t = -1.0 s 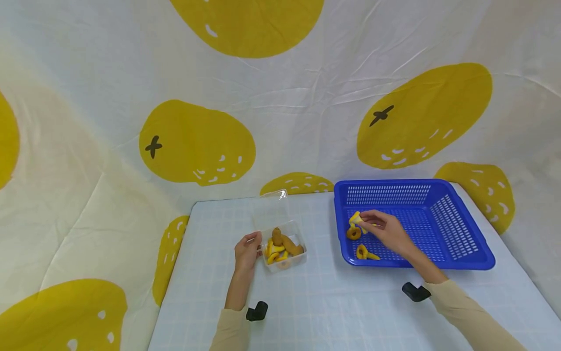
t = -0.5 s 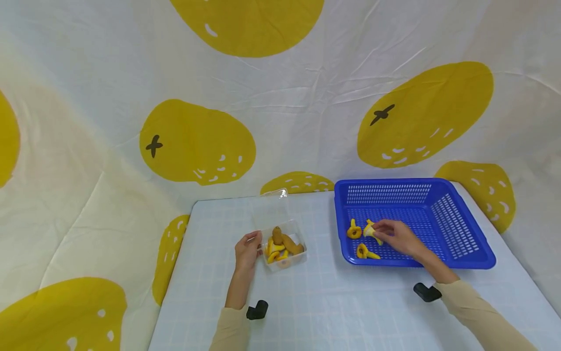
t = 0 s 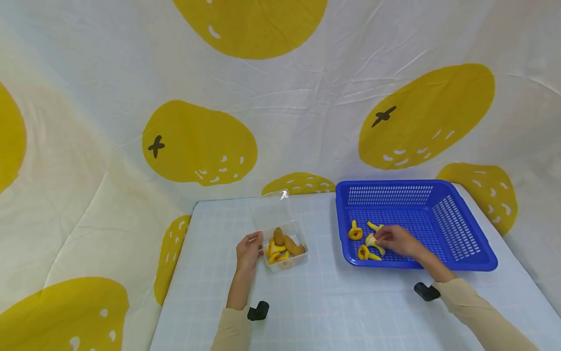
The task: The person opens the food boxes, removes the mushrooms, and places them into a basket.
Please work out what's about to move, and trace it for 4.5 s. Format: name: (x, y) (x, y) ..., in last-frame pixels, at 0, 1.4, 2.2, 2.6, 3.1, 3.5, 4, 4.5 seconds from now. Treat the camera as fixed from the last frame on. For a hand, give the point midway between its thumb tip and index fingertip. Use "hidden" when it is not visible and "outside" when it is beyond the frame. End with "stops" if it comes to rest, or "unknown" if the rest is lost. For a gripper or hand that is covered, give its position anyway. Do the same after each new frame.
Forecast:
large brown mushroom: (280, 237) (280, 237) (280, 237) (280, 237) (280, 237) (278, 237) (284, 230) (293, 225)
right hand: (377, 245) (349, 226) (310, 221) (294, 225) (279, 231) (274, 237) (282, 224) (299, 214)

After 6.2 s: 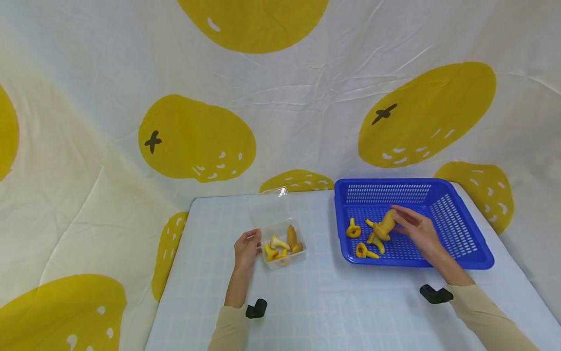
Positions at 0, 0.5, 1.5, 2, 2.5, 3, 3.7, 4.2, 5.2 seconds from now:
large brown mushroom: (386, 225) (393, 240) (394, 246) stops
right hand: (396, 212) (395, 225) (390, 222) (366, 212) (335, 211) (303, 219) (282, 237) (283, 249) (286, 237)

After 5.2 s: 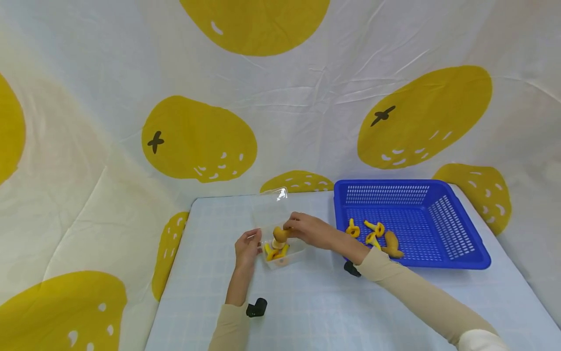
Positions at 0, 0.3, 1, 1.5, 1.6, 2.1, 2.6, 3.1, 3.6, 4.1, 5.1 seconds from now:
large brown mushroom: (283, 234) (301, 224) (342, 211) (371, 210) (377, 211) (396, 216) (400, 225) (401, 229) stops
right hand: (286, 236) (303, 225) (346, 212) (377, 211) (383, 211) (404, 216) (408, 227) (412, 232) (404, 228) (375, 216) (316, 217)

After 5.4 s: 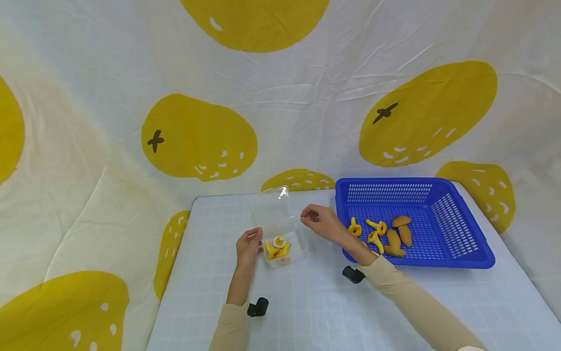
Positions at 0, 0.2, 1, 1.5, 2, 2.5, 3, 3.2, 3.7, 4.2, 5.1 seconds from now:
small yellow chanterelle mushroom: (280, 241) (280, 241) (278, 242) (280, 240) (284, 231) (303, 217) (338, 207) (350, 207) (361, 213) (359, 219) (365, 220)
right hand: (301, 220) (291, 225) (278, 243) (281, 241) (285, 234) (305, 219) (343, 210) (355, 210) (366, 216) (365, 221) (353, 216)

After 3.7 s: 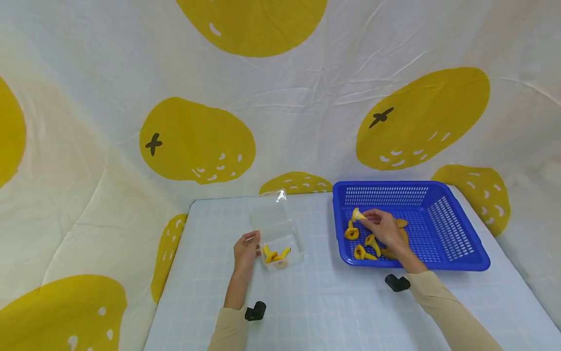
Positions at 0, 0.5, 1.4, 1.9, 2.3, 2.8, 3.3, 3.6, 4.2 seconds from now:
small yellow chanterelle mushroom: (268, 254) (268, 254) (268, 254) (268, 254) (268, 254) (268, 254) (269, 255) (270, 256) (277, 244)
right hand: (363, 218) (362, 223) (350, 219) (325, 217) (305, 221) (281, 236) (268, 257) (267, 258) (273, 243)

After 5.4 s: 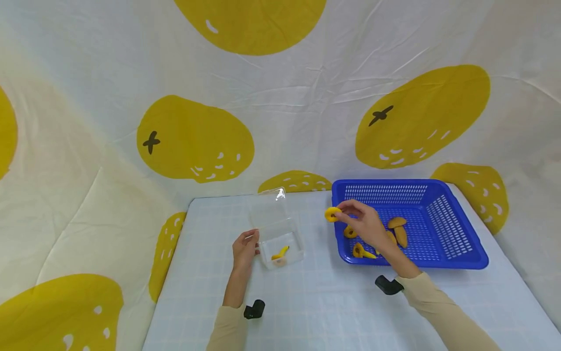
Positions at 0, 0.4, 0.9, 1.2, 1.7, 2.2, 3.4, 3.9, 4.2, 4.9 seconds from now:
small yellow chanterelle mushroom: (333, 214) (351, 216) (360, 226) (362, 234) stops
right hand: (337, 214) (356, 217) (365, 227) (365, 237) (359, 234) (343, 226) (286, 235) (273, 252) (274, 257) (279, 242)

